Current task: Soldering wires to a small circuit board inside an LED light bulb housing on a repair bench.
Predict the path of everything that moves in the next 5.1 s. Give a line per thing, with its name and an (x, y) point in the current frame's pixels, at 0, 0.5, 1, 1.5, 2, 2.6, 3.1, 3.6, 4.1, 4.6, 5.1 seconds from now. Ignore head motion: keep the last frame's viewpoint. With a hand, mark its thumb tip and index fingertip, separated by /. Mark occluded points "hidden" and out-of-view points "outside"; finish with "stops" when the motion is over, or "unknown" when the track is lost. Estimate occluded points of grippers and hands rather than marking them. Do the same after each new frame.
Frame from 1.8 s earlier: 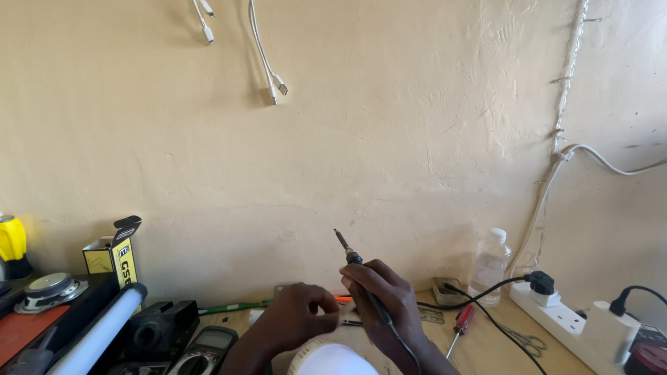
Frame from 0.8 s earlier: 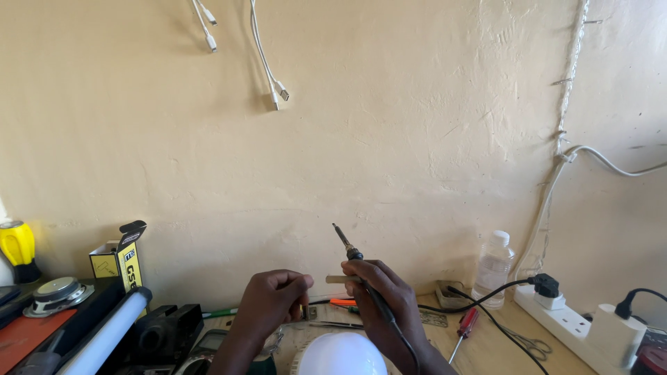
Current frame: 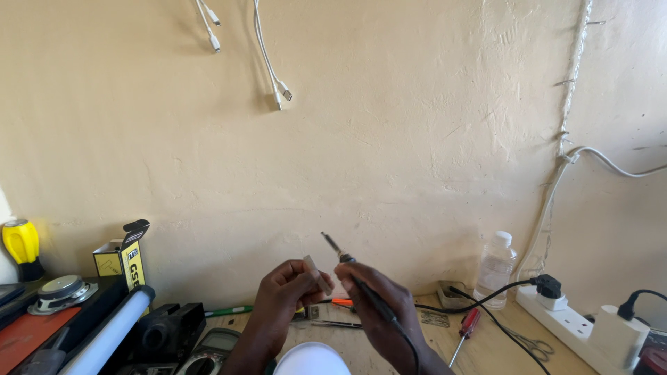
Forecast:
black soldering iron: (354, 271) (379, 267) (370, 275) (365, 280) stops
left hand: (320, 273)/(322, 282) (298, 271)/(309, 269) (295, 272)/(310, 273) (295, 273)/(312, 275) stops
right hand: (345, 282)/(335, 270) (373, 261)/(362, 257) (363, 274)/(355, 269) (357, 280)/(351, 276) stops

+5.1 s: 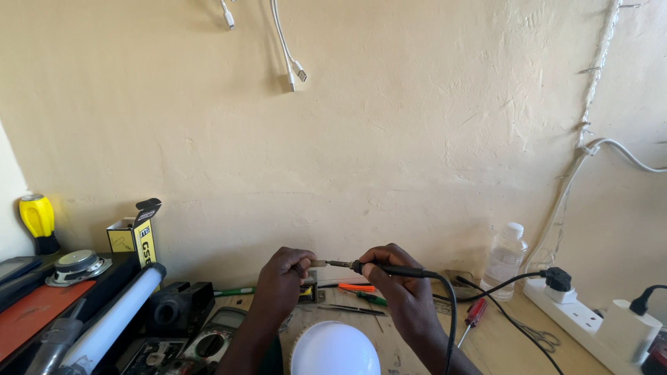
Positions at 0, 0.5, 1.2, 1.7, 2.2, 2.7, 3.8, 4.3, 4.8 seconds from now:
black soldering iron: (375, 268) (377, 267) (377, 268) (375, 270) (378, 269) (379, 266) (387, 254) (376, 248) (360, 258)
small flat metal strip: (317, 264) (317, 265) (318, 266) (318, 266) (318, 266) (319, 266) (318, 261) (337, 272) (349, 276)
left hand: (304, 261)/(317, 259) (304, 262)/(317, 261) (303, 262)/(319, 262) (305, 262)/(319, 262) (304, 262)/(318, 261) (304, 262)/(320, 262) (306, 258)/(317, 255) (333, 270)/(326, 269) (346, 279)/(337, 282)
right hand: (366, 267)/(359, 265) (370, 265)/(362, 264) (369, 266)/(361, 265) (366, 267)/(359, 267) (369, 266)/(362, 267) (371, 262)/(362, 265) (384, 248)/(374, 249) (368, 262)/(359, 245) (348, 288)/(343, 258)

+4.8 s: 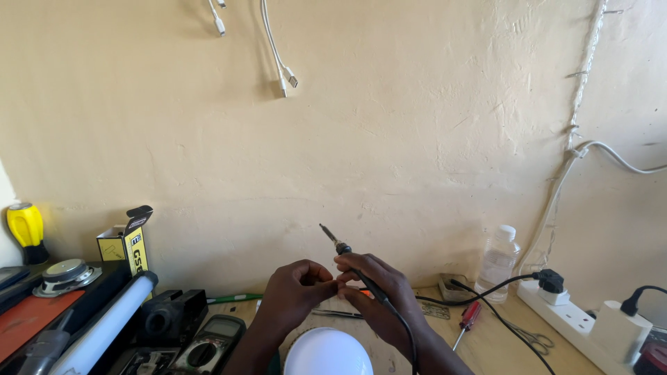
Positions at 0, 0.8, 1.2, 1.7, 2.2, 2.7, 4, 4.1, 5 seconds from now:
black soldering iron: (352, 261) (351, 266) (359, 254) (370, 249) (367, 247) (364, 252) (352, 265) stops
small flat metal strip: (342, 280) (342, 281) (345, 274) (355, 267) (353, 268) (350, 273) (339, 287) stops
white LED bulb: (328, 354) (328, 354) (328, 354) (328, 354) (310, 352) (311, 355) stops
left hand: (339, 283)/(331, 286) (343, 288)/(339, 287) (305, 272)/(302, 300) (326, 316)/(302, 331) (335, 324)/(337, 322) (334, 335)/(340, 328) (335, 334)/(332, 319) (335, 334)/(331, 317) (331, 335)/(328, 310)
right hand: (341, 292)/(336, 262) (348, 294)/(333, 265) (345, 274)/(342, 255) (358, 269)/(354, 245) (357, 271)/(351, 249) (353, 276)/(348, 252) (341, 292)/(334, 267) (341, 293)/(335, 268) (341, 297)/(330, 272)

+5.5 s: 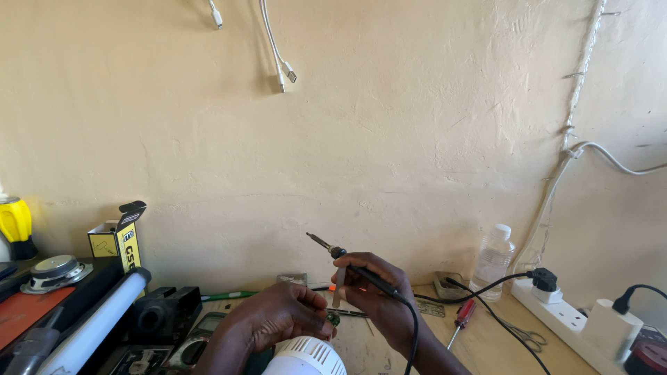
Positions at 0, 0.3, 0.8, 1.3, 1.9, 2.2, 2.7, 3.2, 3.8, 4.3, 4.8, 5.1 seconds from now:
black soldering iron: (350, 262) (348, 266) (345, 271) (347, 270) (353, 271) (349, 268) (367, 254) (370, 260) (361, 273) stops
white LED bulb: (304, 359) (305, 358) (303, 359) (302, 359) (285, 351) (295, 347) (299, 335) (324, 337) stops
small green circuit board: (333, 319) (333, 318) (332, 317) (330, 315) (302, 290) (298, 284) (312, 261) (309, 258) (310, 263) stops
left hand: (328, 333)/(324, 306) (330, 333)/(326, 309) (327, 331)/(325, 306) (326, 329)/(325, 306) (299, 296)/(301, 300) (297, 292)/(299, 289) (312, 271)/(312, 255) (312, 265)/(305, 254) stops
right hand: (339, 293)/(334, 267) (335, 294)/(331, 270) (337, 295)/(328, 276) (341, 295)/(329, 276) (349, 279)/(336, 276) (346, 282)/(331, 274) (359, 264)/(350, 254) (366, 261)/(361, 253) (352, 278)/(344, 269) (352, 281)/(342, 272) (354, 282)/(344, 273) (356, 286)/(342, 276)

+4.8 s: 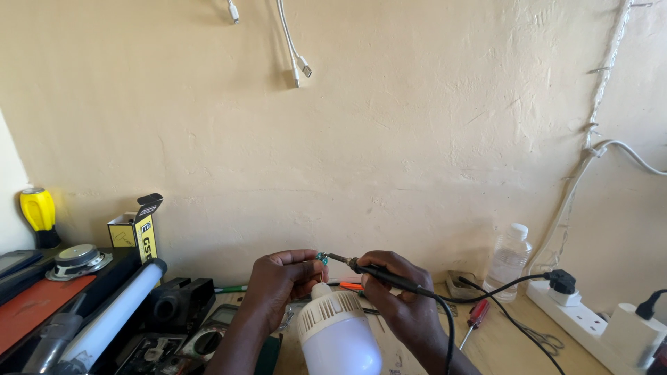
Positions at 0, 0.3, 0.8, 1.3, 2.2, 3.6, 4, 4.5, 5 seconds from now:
black soldering iron: (372, 271) (370, 272) (373, 271) (372, 273) (371, 274) (368, 274) (369, 275) (392, 253) (391, 255)
white LED bulb: (338, 334) (337, 335) (337, 335) (337, 335) (337, 336) (337, 336) (337, 336) (338, 343) (315, 347)
small green circuit board: (322, 258) (323, 259) (322, 258) (322, 258) (321, 258) (322, 258) (322, 259) (328, 275) (310, 291)
left hand: (322, 264)/(317, 253) (322, 265)/(317, 253) (321, 264)/(317, 253) (321, 264)/(317, 253) (321, 264)/(317, 254) (322, 265)/(317, 253) (322, 266)/(317, 253) (325, 281)/(330, 270) (315, 246)/(336, 278)
right hand: (367, 278)/(357, 269) (368, 282)/(355, 271) (369, 280)/(357, 269) (368, 282)/(355, 271) (368, 283)/(355, 273) (365, 283)/(353, 272) (364, 283)/(353, 271) (388, 258)/(381, 248) (384, 260)/(378, 249)

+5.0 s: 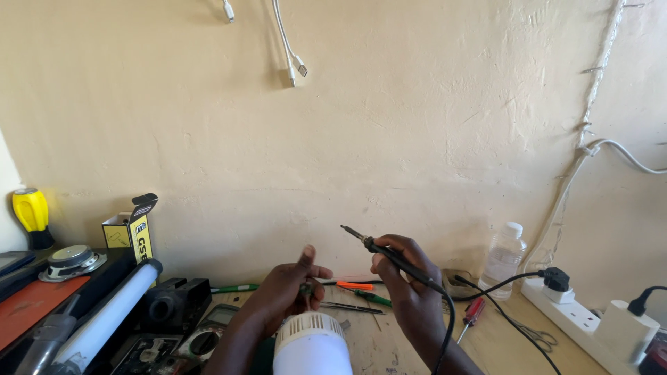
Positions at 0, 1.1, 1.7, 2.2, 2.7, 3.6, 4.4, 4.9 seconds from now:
black soldering iron: (387, 253) (400, 236) (376, 231) (375, 224) (375, 223) (364, 234) (382, 224) (373, 224)
white LED bulb: (312, 346) (331, 335) (331, 335) hidden hidden hidden hidden hidden
dark sandpaper piece: hidden hidden hidden (296, 240) (305, 251) (286, 239) (295, 239) (297, 242)
left hand: (311, 244)/(332, 277) (288, 237)/(295, 245) (264, 336)/(269, 342) (286, 236)/(298, 229) (294, 255)/(299, 246) (278, 252)/(276, 239) (285, 242)/(290, 233) (292, 255)/(303, 231)
right hand: (380, 259)/(374, 248) (406, 233)/(396, 230) (381, 219)/(370, 225) (372, 211)/(367, 221) (364, 219)/(360, 218) (347, 233)/(344, 233) (387, 213)/(377, 219) (361, 220)/(357, 224)

